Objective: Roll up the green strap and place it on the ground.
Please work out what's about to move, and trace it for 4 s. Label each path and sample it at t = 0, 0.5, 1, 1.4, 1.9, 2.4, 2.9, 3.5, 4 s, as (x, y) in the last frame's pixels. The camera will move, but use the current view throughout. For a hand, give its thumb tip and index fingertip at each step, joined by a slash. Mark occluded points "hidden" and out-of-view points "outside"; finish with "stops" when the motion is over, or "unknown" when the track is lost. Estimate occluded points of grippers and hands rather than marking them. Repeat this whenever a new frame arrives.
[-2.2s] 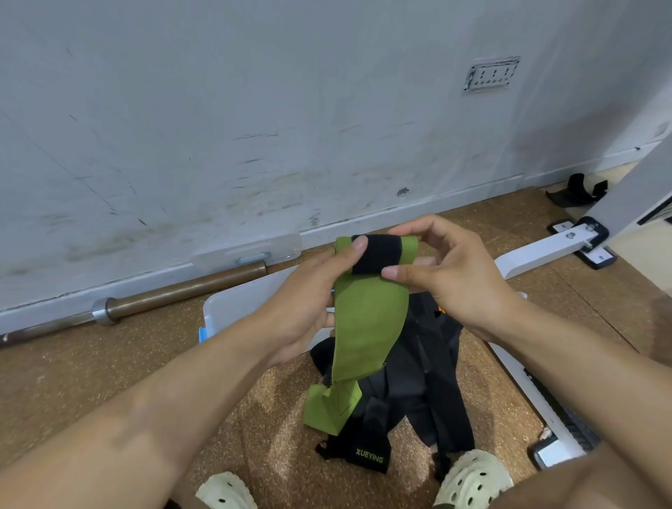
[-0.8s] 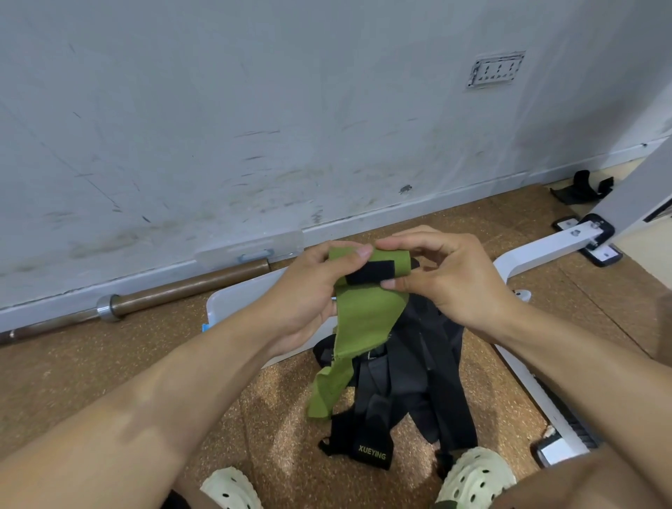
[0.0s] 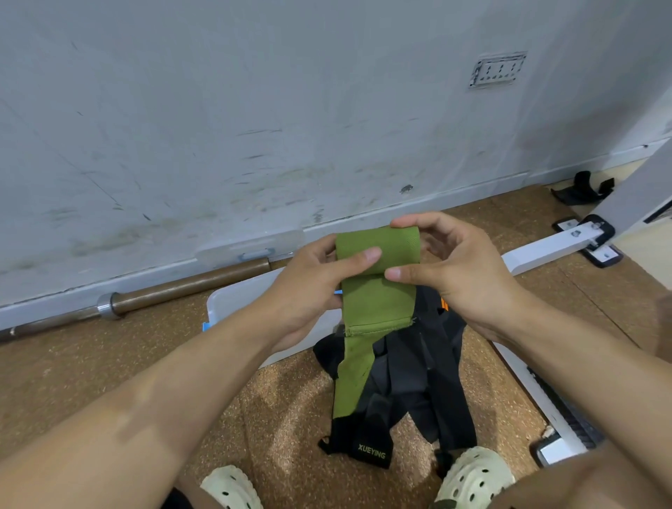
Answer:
green strap with black velcro: (377, 292) (373, 291) (366, 284) (368, 289) (365, 290) (370, 281) (368, 286) (373, 289) (374, 275)
left hand: (377, 256)/(379, 244) (372, 247)/(383, 250) (367, 260)/(355, 223) (360, 231)/(389, 252) (364, 253)/(369, 250) (369, 254)/(381, 252) (367, 267)/(371, 247) (367, 260)/(381, 251) (378, 264)/(380, 244)
right hand: (387, 279)/(394, 228) (388, 282)/(396, 251) (386, 266)/(377, 234) (378, 287)/(381, 233) (390, 250)/(370, 249) (392, 269)/(388, 225) (382, 273)/(377, 234) (381, 293)/(382, 228) (384, 281)/(387, 219)

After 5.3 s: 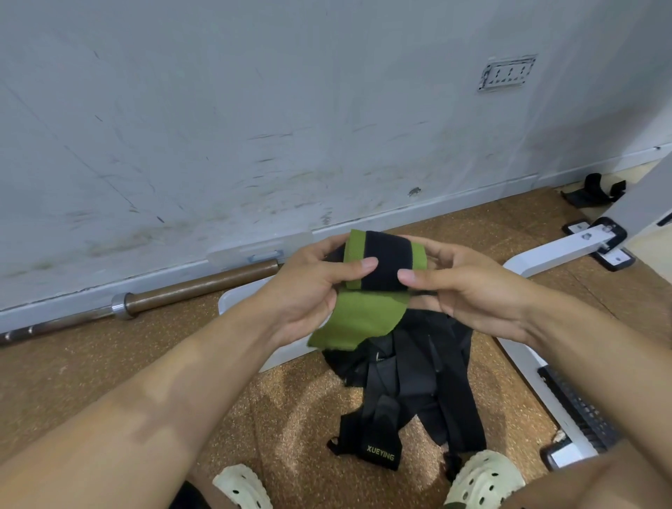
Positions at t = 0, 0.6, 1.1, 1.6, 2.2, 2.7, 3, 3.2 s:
green strap with black velcro: (376, 278) (384, 284) (374, 290) (382, 273) (383, 272) (383, 268) (367, 286) (336, 296)
left hand: (373, 266)/(374, 243) (382, 266)/(385, 252) (369, 254)/(377, 251) (370, 250)/(383, 255) (381, 286)/(375, 240) (377, 272)/(365, 245) (366, 305)/(347, 269) (349, 328)/(321, 282)
right hand: (400, 281)/(380, 248) (396, 308)/(392, 244) (381, 298)/(381, 240) (389, 289)/(381, 233) (396, 281)/(388, 249) (403, 258)/(390, 243) (381, 277)/(377, 260) (352, 285)/(346, 286)

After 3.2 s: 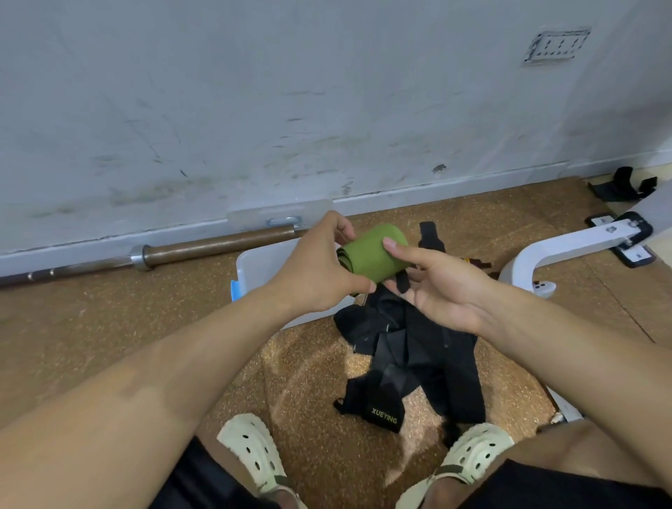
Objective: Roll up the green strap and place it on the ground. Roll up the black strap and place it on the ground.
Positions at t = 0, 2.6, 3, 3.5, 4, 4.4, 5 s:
green strap with black velcro: (373, 254) (279, 350) (294, 352) stops
black XTEP strap: hidden (416, 318) (416, 318) (431, 329) (429, 305) (466, 289) (422, 297)
left hand: (378, 289)/(353, 242) (306, 279)/(291, 241) (374, 287)/(359, 263) (414, 288)/(402, 259) (403, 285)/(401, 256) (422, 292)/(431, 231) (394, 232)/(376, 258)
right hand: (385, 247)/(375, 250) (293, 335)/(311, 335) (393, 316)/(402, 307) (419, 344)/(446, 345) (429, 295)/(437, 281) (467, 281)/(448, 275) (463, 263)/(469, 262)

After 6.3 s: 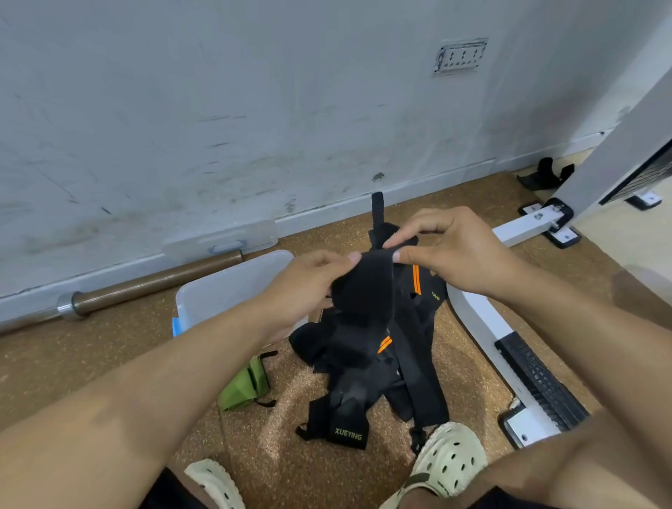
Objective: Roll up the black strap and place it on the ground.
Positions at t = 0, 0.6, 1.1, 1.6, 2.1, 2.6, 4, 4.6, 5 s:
black XTEP strap: (365, 289) (377, 305) (318, 297) (359, 261) (346, 268) (405, 293) (321, 313) (311, 279) (307, 299)
left hand: (360, 253)/(359, 268) (357, 285)/(372, 290) (321, 244)/(309, 250) (339, 245)/(347, 248) (276, 243)/(271, 239) (320, 275)/(310, 259) (314, 275)/(324, 267) (297, 255)/(308, 242) (301, 271)/(317, 256)
right hand: (391, 254)/(387, 246) (382, 269)/(375, 252) (380, 318)/(384, 299) (341, 301)/(359, 259) (422, 275)/(399, 277) (425, 272)/(414, 254) (410, 309)/(414, 298) (403, 326)/(411, 324) (423, 316)/(424, 310)

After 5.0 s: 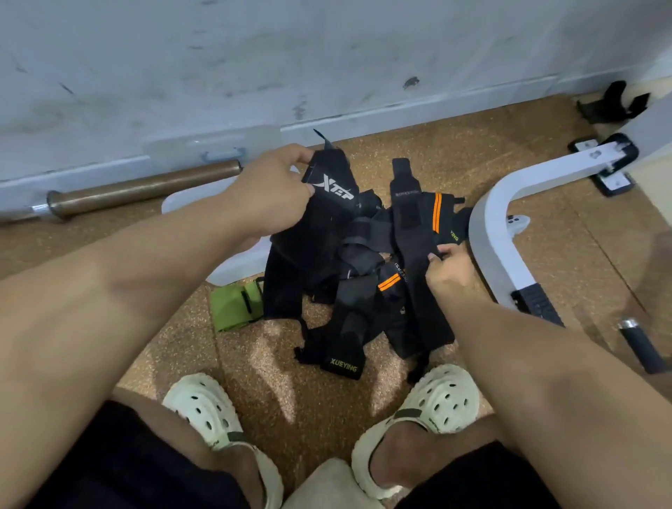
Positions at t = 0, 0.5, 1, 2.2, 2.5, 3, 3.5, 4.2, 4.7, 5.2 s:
black XTEP strap: (313, 226) (305, 224) (304, 227) (265, 212) (284, 208) (269, 223) (263, 218) (247, 223) (253, 223) (307, 218)
black XTEP strap: hidden hidden hidden (315, 265) (315, 265) (315, 265) (304, 270) (300, 270) (345, 215) (394, 217)
black XUEYING strap: (457, 231) (457, 231) (452, 241) (358, 175) (415, 120) (395, 233) (370, 236) (370, 236) (370, 236) hidden
left hand: (307, 189)/(329, 171) (303, 179)/(324, 158) (298, 179)/(321, 159) (252, 148)/(277, 126) (273, 143)/(298, 111) (262, 172)/(286, 144) (251, 158)/(275, 122) (230, 164)/(251, 126) (246, 152)/(266, 115) (296, 159)/(310, 123)
right hand: (439, 257)/(441, 250) (417, 274)/(419, 269) (462, 247)/(467, 234) (382, 177)/(396, 173) (477, 70)/(455, 88) (409, 215)/(414, 208) (323, 282)/(322, 259) (323, 285)/(322, 255) (401, 199)/(386, 204) (494, 141)/(476, 124)

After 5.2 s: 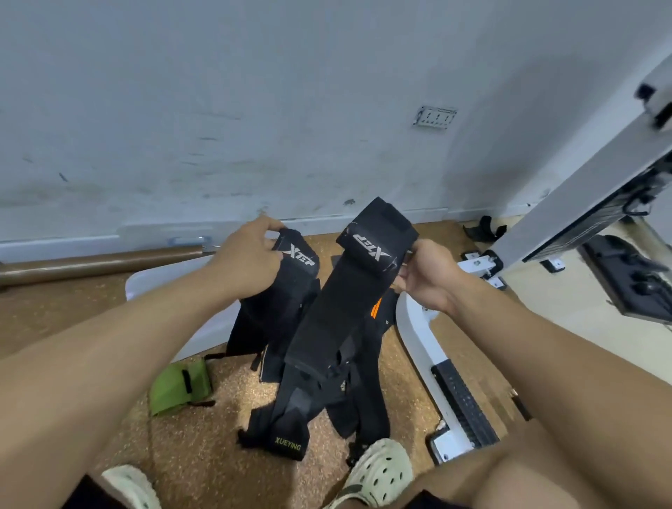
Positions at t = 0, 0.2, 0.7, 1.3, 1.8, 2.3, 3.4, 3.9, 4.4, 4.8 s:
black XTEP strap: (279, 294) (285, 296) (298, 308) (310, 306) (289, 279) (336, 293) (333, 269) (316, 276) (305, 283) (308, 282)
black XTEP strap: (346, 289) (362, 286) (360, 256) (375, 258) (348, 260) (349, 229) (378, 280) (371, 284) (355, 285) (357, 282)
left hand: (276, 253)/(288, 231) (281, 261)/(296, 250) (297, 271)/(299, 247) (343, 296)/(319, 251) (287, 242)/(288, 217) (311, 265)/(323, 238) (346, 276)/(320, 229) (313, 237)/(287, 199) (321, 252)/(315, 258) (316, 259)/(318, 273)
right hand: (402, 252)/(391, 241) (401, 255)/(387, 246) (365, 276)/(365, 227) (362, 260)/(368, 237) (329, 320)/(353, 274) (352, 271)/(359, 267) (375, 248)/(366, 245) (366, 252)/(351, 251) (360, 249)/(350, 248) (374, 246)/(367, 244)

